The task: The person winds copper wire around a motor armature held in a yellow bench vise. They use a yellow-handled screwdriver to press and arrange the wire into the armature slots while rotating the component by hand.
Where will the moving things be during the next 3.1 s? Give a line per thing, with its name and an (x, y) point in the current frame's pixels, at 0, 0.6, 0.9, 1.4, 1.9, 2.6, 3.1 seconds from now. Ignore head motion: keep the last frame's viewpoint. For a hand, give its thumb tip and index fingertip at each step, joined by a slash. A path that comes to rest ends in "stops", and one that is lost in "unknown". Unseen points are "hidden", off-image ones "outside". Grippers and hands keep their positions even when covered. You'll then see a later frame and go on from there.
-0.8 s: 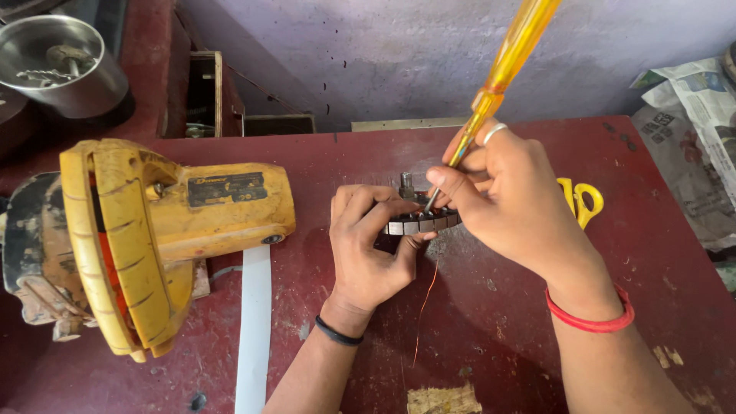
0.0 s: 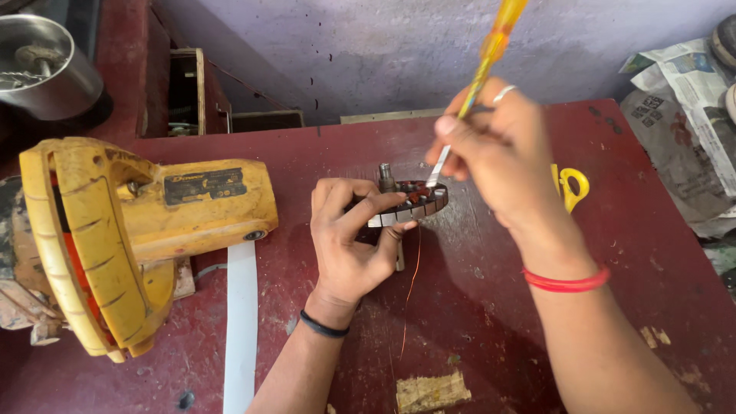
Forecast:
yellow-handled screwdriver: (485, 67) (465, 196) (420, 172) stops
round slotted motor armature: (408, 206) (399, 206) (410, 206) (418, 207) (411, 207) (391, 213) (399, 208)
thin copper wire: (411, 287) (411, 287) (411, 287) (444, 312) (433, 305) (415, 293) (424, 298)
left hand: (407, 222)/(401, 197) (406, 227)/(393, 198) (393, 227)/(398, 197) (398, 232)/(408, 192) (410, 227)/(404, 190) (399, 236)/(401, 197) (404, 225)/(397, 189)
right hand: (442, 123)/(446, 118) (483, 242)/(506, 248) (435, 242)/(465, 261) (444, 255)/(449, 255) (425, 342)/(440, 347) (409, 216)/(419, 216) (424, 201)/(429, 199)

